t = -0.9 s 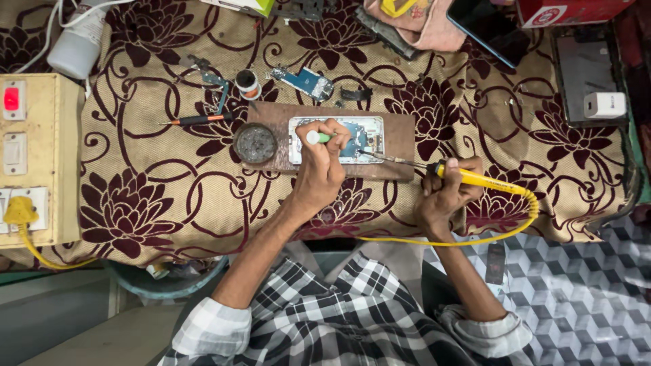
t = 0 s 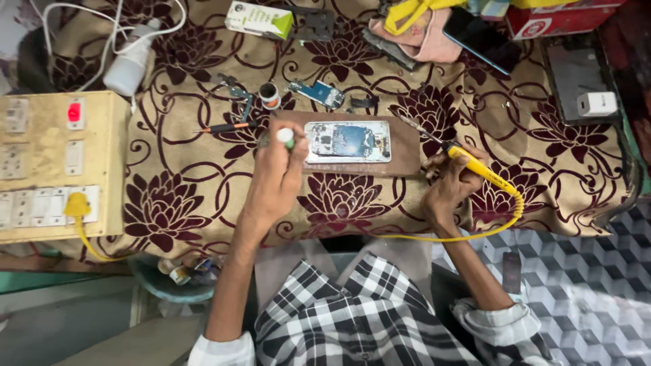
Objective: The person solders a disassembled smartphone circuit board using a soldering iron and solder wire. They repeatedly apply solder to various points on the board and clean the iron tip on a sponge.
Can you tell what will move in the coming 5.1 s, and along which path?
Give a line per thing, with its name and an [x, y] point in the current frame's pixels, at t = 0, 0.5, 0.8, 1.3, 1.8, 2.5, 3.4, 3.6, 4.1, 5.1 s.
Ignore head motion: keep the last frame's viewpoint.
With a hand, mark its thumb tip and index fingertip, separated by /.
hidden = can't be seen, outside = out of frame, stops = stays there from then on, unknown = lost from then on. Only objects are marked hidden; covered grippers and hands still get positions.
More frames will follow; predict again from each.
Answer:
green screwdriver with white cap: [288, 140] [292, 143] [318, 102] [334, 123] [348, 141] [352, 134] [342, 133] [343, 123] [294, 120] [299, 148]
left hand: [301, 139]/[299, 135] [307, 135]/[309, 134] [317, 111]/[312, 106] [317, 98]/[322, 88] [337, 150]/[342, 136] [339, 142]/[347, 127] [340, 140]/[339, 130] [348, 142]/[338, 131] [315, 133]/[315, 145] [304, 145]/[314, 149]

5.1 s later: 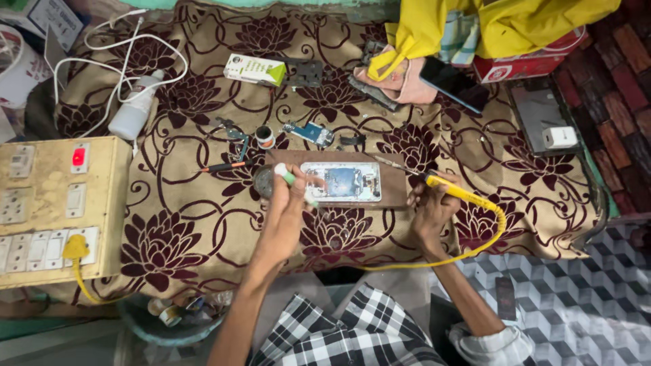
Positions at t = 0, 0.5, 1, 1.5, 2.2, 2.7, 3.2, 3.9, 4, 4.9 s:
yellow soldering iron: [441, 185] [438, 184] [436, 185] [439, 191] [440, 192] [443, 193] [439, 196] stops
green screwdriver with white cap: [291, 180] [269, 176] [266, 187] [283, 175] [299, 191] [301, 189] [300, 190] [297, 186] [298, 185] [303, 186]
left hand: [296, 177]/[305, 180] [284, 174]/[292, 171] [252, 180]/[270, 179] [283, 177]/[288, 171] [303, 188]/[307, 180] [306, 192]/[309, 179] [305, 189]/[310, 182] [304, 188]/[306, 179] [304, 188]/[307, 179] [310, 186]/[310, 172]
right hand: [445, 185]/[434, 175] [437, 180]/[435, 173] [443, 184]/[436, 177] [443, 185]/[435, 183] [444, 186]/[433, 185] [447, 184]/[438, 185] [439, 181]/[435, 191] [440, 182]/[435, 193] [440, 181]/[436, 193] [441, 186]/[440, 197]

